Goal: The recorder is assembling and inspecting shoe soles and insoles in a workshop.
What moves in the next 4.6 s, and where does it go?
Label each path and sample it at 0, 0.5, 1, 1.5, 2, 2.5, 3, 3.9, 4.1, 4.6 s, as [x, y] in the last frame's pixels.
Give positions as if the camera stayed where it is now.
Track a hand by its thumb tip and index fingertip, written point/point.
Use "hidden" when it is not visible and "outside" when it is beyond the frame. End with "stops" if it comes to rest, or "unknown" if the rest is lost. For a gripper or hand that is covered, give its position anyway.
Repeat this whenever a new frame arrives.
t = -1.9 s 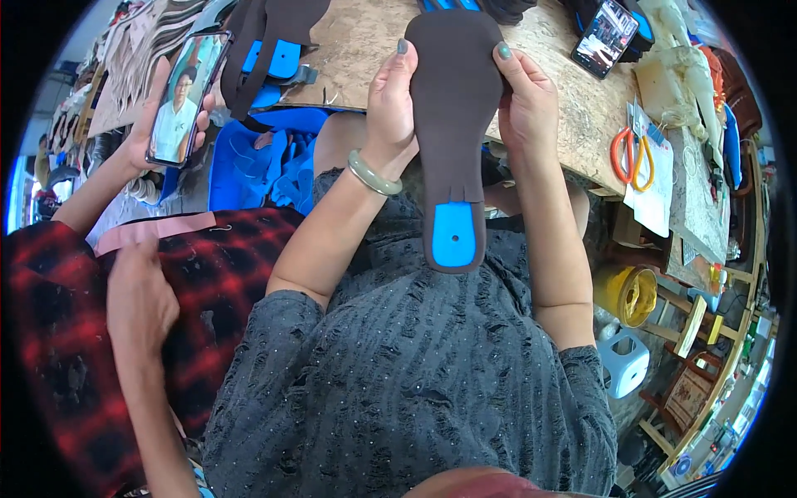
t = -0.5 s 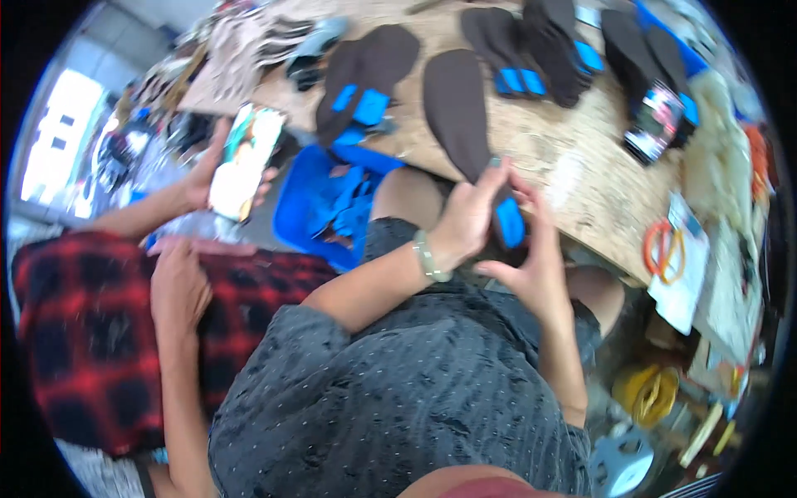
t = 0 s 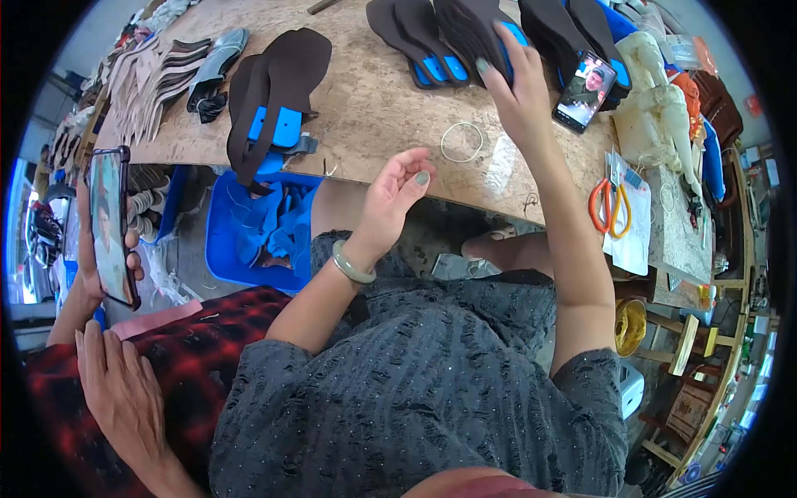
brown insole with blue heel patch: [483, 27] [473, 3] stops
brown insole with blue heel patch and pink underside: [294, 78] [294, 78] [322, 47] [483, 123] [427, 156] [396, 151] [403, 150] [459, 184] [458, 177] [479, 170]
left hand: [424, 174]/[427, 152] [314, 112]/[299, 96] [316, 73]/[308, 65] [461, 202]/[423, 117] [436, 212]/[442, 190] [420, 176]/[426, 152] [395, 164]/[408, 143] [438, 192]/[446, 185] [437, 195]/[437, 188] [437, 200]/[434, 172]
right hand: [482, 68]/[500, 29] [420, 85]/[433, 55] [438, 160]/[431, 141] [508, 143]/[491, 122] [474, 174]/[460, 152] [436, 165]/[443, 129] [518, 150]/[486, 126] [469, 171]/[446, 147] [462, 170]/[441, 145] [443, 173]/[437, 151]

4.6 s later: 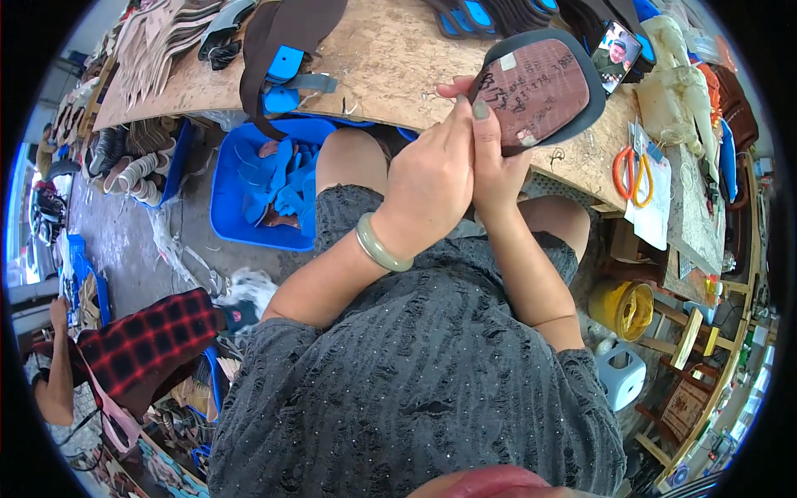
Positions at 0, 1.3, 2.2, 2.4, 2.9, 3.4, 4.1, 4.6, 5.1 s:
brown insole with blue heel patch and pink underside: [517, 106] [481, 117] [372, 104] [384, 111] [372, 115] [386, 120] [374, 116] [361, 112] [360, 114]
left hand: [472, 134]/[469, 106] [425, 84]/[480, 104] [329, 82]/[420, 79] [328, 86]/[426, 75] [425, 137]/[430, 121] [420, 127]/[430, 119] [416, 127]/[427, 115] [405, 116]/[416, 105] [404, 117]/[415, 108]
right hand: [480, 105]/[473, 84] [498, 75]/[461, 72] [457, 130]/[416, 133] [445, 198]/[410, 166] [431, 183]/[426, 142] [488, 177]/[465, 150] [469, 148]/[454, 142] [453, 173]/[440, 164] [452, 175]/[438, 168]

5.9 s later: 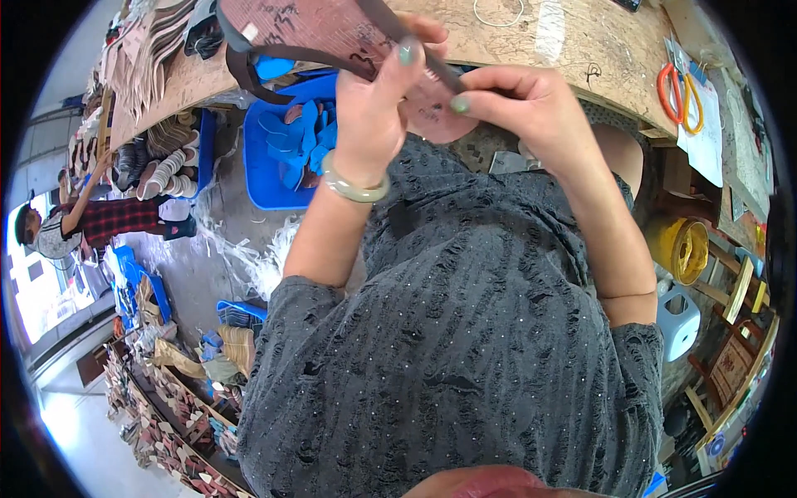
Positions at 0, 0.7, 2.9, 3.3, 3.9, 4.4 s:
brown insole with blue heel patch and pink underside: [355, 47] [425, 71] [440, 88] [432, 85] [428, 97] [435, 102]
left hand: [410, 63]/[422, 36] [477, 72]/[472, 55] [445, 15]/[442, 0] [419, 9]/outside [398, 22]/outside [407, 26]/[418, 14]
right hand: [467, 92]/[459, 87] outside [457, 38]/[442, 28] [467, 68]/[477, 58] [467, 60]/[459, 81] [478, 64]/[474, 52]

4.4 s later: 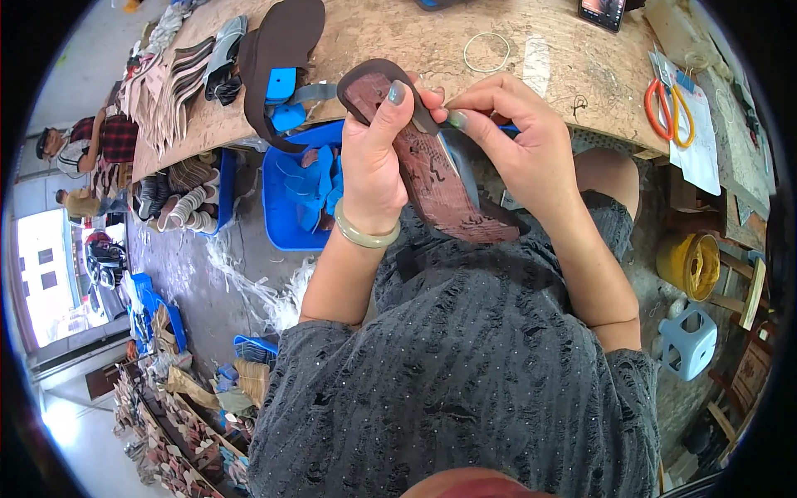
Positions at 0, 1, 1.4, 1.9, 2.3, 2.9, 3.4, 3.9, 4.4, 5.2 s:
brown insole with blue heel patch and pink underside: [426, 156] [439, 163] [431, 148] [425, 127] [417, 138] [398, 124] [448, 156] [479, 151] [482, 148] [472, 104]
left hand: [396, 88]/[407, 73] [415, 85]/[439, 91] [418, 106]/[438, 87] [410, 90]/[435, 82] [371, 76]/[401, 77] [355, 63]/[383, 73] [428, 82]/[449, 99] [481, 88]/[499, 104] [495, 93]/[511, 95] [468, 85]/[477, 62]
right hand: [463, 116]/[460, 104] [445, 136]/[436, 139] [455, 164]/[454, 167] [443, 156]/[449, 107] [473, 159]/[474, 110] [440, 151]/[446, 108] [465, 151]/[469, 154] [493, 161]/[474, 145] [514, 206]/[491, 169] [521, 179]/[516, 146]

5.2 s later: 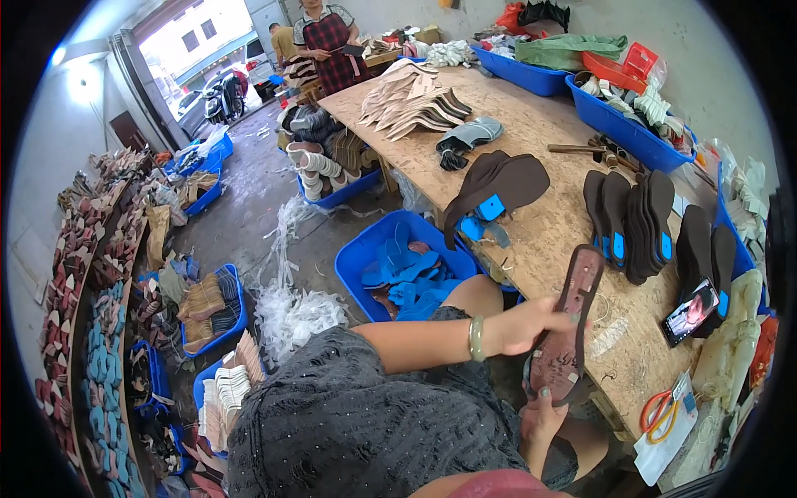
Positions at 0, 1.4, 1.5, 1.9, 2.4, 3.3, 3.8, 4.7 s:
brown insole with blue heel patch and pink underside: [564, 329] [557, 350] [559, 345] [552, 341] [545, 319] [556, 144] [522, 134] [515, 312]
left hand: [576, 319]/[589, 311] [584, 316]/[581, 328] [591, 303]/[598, 325] [593, 303]/[593, 327] [585, 275]/[589, 303] [561, 154]/[537, 138] [534, 144]/[513, 128] [523, 387]/[526, 367]
right hand: [544, 390]/[557, 371] [565, 329]/[566, 312] [563, 326]/[566, 310] [609, 300]/[603, 285] [604, 276]/[590, 258] [541, 299]/[549, 264] [454, 237]/[439, 187] [540, 357]/[551, 352]

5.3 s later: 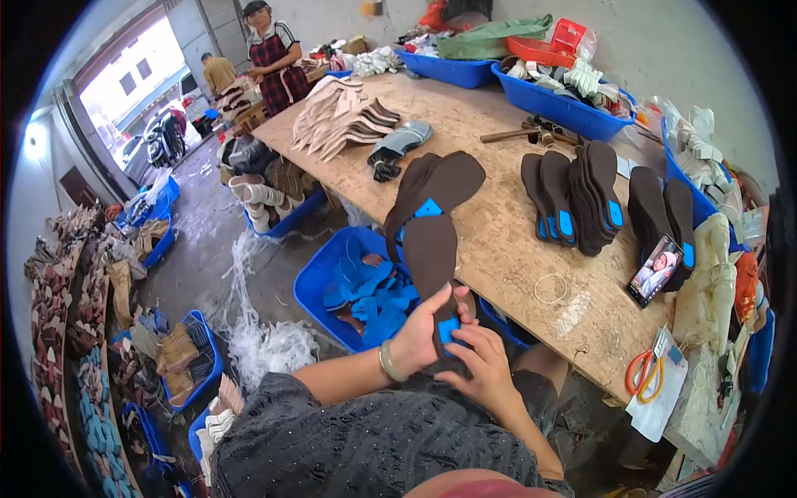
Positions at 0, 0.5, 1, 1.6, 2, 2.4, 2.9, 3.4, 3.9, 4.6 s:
brown insole with blue heel patch and pink underside: [436, 284] [491, 228] [508, 237] [520, 241] [579, 219] [546, 216] [497, 221] [484, 213] [501, 253] [489, 269]
left hand: [446, 285]/[468, 293] [496, 242]/[517, 255] [524, 261]/[544, 264] [532, 258]/[555, 262] [274, 80]/[308, 61] [376, 142]/[395, 128] [513, 244]/[543, 255] [495, 229]/[521, 249] [491, 226]/[490, 204] [446, 192]/[483, 213]
right hand: [444, 375]/[452, 347] [606, 251]/[586, 241] [511, 338]/[526, 315] [561, 327]/[548, 316] [594, 310]/[572, 318] [578, 303]/[559, 314] [555, 307]/[536, 293] [507, 306]/[524, 281] [517, 333]/[512, 323] [507, 349]/[487, 345]

